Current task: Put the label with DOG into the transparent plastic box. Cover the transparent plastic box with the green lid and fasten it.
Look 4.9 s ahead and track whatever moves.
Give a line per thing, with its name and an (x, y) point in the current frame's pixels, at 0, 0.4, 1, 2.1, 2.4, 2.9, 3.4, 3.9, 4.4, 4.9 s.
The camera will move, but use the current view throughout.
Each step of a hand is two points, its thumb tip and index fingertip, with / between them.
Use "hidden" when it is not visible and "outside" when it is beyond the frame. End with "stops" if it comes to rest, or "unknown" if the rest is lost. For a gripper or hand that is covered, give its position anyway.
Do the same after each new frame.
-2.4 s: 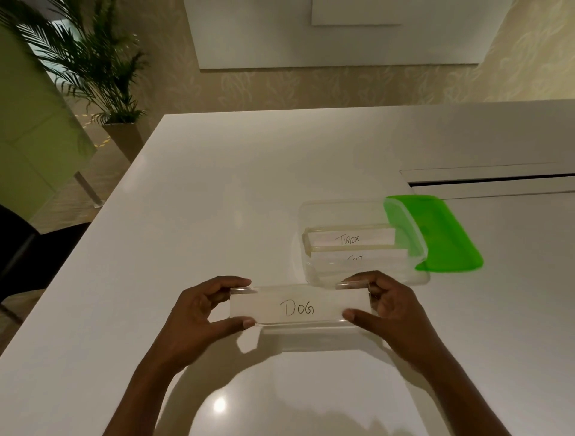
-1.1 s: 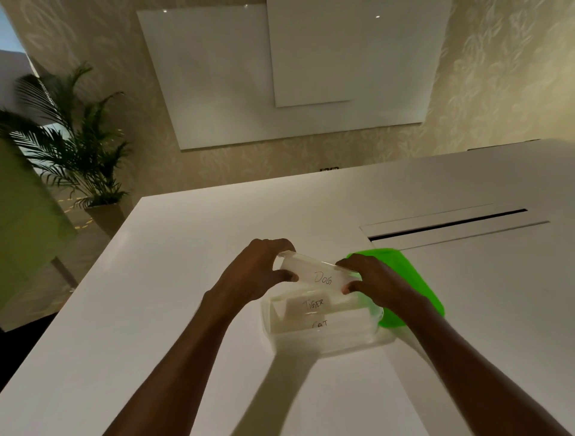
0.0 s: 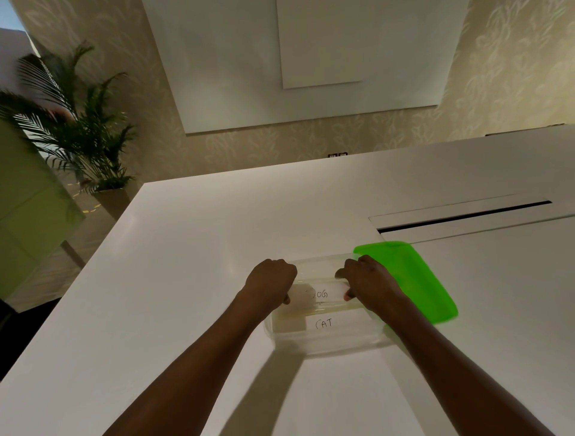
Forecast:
clear label holder marked DOG: (318, 293) (316, 295) (316, 295) (267, 324) (267, 325) (261, 325) stops
transparent plastic box: (324, 307) (324, 307) (325, 306) (265, 341) (268, 341) (266, 357) stops
green plastic lid: (407, 281) (407, 281) (407, 281) (407, 281) (407, 281) (407, 281) (401, 282) (401, 280) (388, 256) (294, 260)
left hand: (282, 299)/(280, 287) (284, 303)/(283, 288) (299, 276)/(289, 251) (242, 305)/(235, 278) (242, 305)/(236, 280) (332, 280)/(325, 256) (387, 283)/(361, 266) (391, 272)/(362, 257) (364, 252)/(336, 228) (236, 238)/(246, 230)
right hand: (349, 289)/(338, 271) (342, 297)/(334, 269) (342, 270)/(343, 249) (290, 301)/(297, 272) (288, 298)/(295, 272) (378, 270)/(380, 260) (416, 268)/(426, 257) (415, 263)/(422, 253) (411, 254)/(410, 234) (323, 270)/(309, 238)

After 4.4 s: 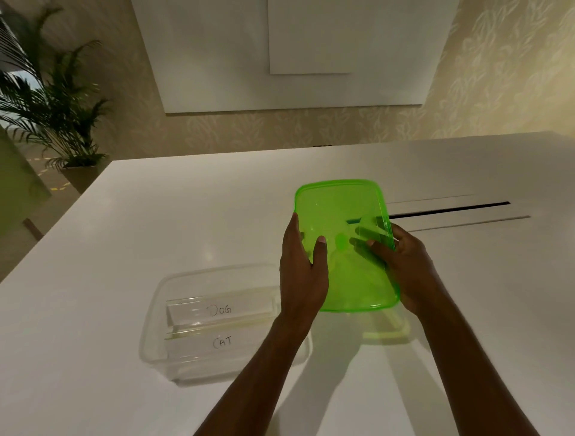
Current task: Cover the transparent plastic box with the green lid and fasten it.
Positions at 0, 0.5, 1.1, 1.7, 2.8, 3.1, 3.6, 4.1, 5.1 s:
green plastic lid: (345, 245) (245, 243) (192, 291) (226, 294) (227, 305) (229, 305) (230, 310) (227, 310) (225, 323)
left hand: (320, 239)/(295, 214) (187, 217)/(201, 211) (151, 271)/(167, 262) (158, 270)/(164, 252) (158, 284)/(172, 275) (159, 259)/(164, 286) (173, 270)/(154, 287) (171, 268)/(170, 286) (164, 287)/(166, 285)
right hand: (366, 244)/(367, 224) (272, 254)/(257, 220) (197, 317)/(196, 274) (274, 254)/(275, 245) (265, 266)/(265, 259) (271, 246)/(277, 268) (268, 255)/(275, 272) (266, 256)/(277, 273) (273, 268)/(269, 278)

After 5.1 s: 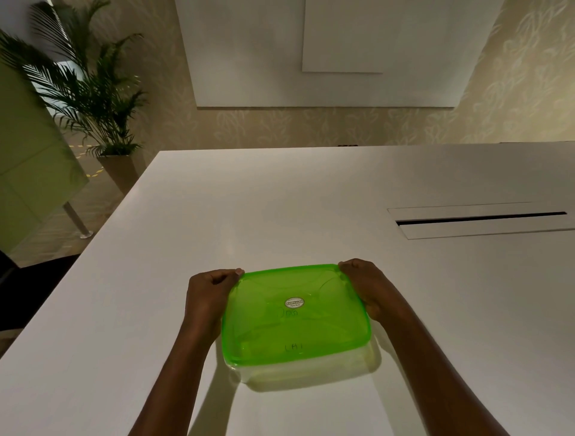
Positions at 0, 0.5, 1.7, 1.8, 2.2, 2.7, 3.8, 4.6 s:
green plastic lid: (295, 313) (295, 313) (293, 314) (293, 314) (292, 313) (297, 311) (291, 292) (293, 292)
left hand: (239, 273)/(242, 272) (328, 275)/(326, 256) (330, 281)/(328, 256) (330, 280)/(328, 256) (298, 266)/(301, 246) (234, 251)/(232, 229) (231, 304)/(228, 346) (232, 306)/(227, 347)
right hand: (340, 263)/(335, 273) (339, 262)/(335, 274) (356, 322)/(367, 362) (355, 320)/(368, 337) (305, 286)/(308, 257) (241, 288)/(244, 280) (226, 258)/(237, 265) (227, 257)/(239, 263)

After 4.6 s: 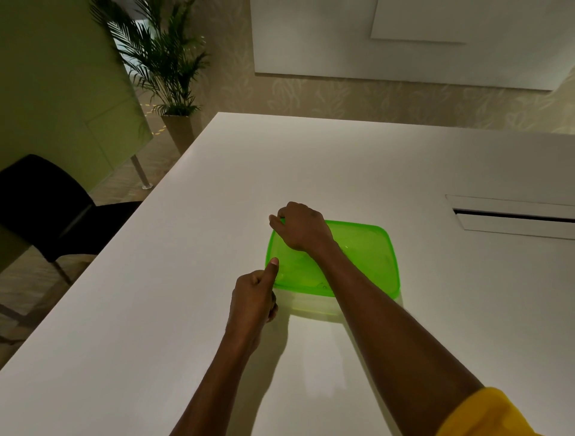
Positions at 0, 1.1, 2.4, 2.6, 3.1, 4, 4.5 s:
transparent plastic box: (313, 301) (313, 301) (313, 301) (313, 301) (313, 301) (330, 302) (330, 255)
green plastic lid: (333, 258) (329, 261) (332, 260) (333, 259) (332, 259) (332, 255) (333, 218)
left hand: (276, 259)/(267, 294) (297, 214)/(285, 225) (278, 239)/(267, 256) (277, 239)/(267, 254) (283, 233)/(267, 227) (331, 246)/(331, 223) (331, 212)/(329, 200)
right hand: (274, 216)/(284, 224) (357, 209)/(371, 225) (394, 256)/(392, 285) (395, 256)/(393, 288) (390, 246)/(400, 247) (339, 246)/(335, 228) (339, 212)/(338, 200)

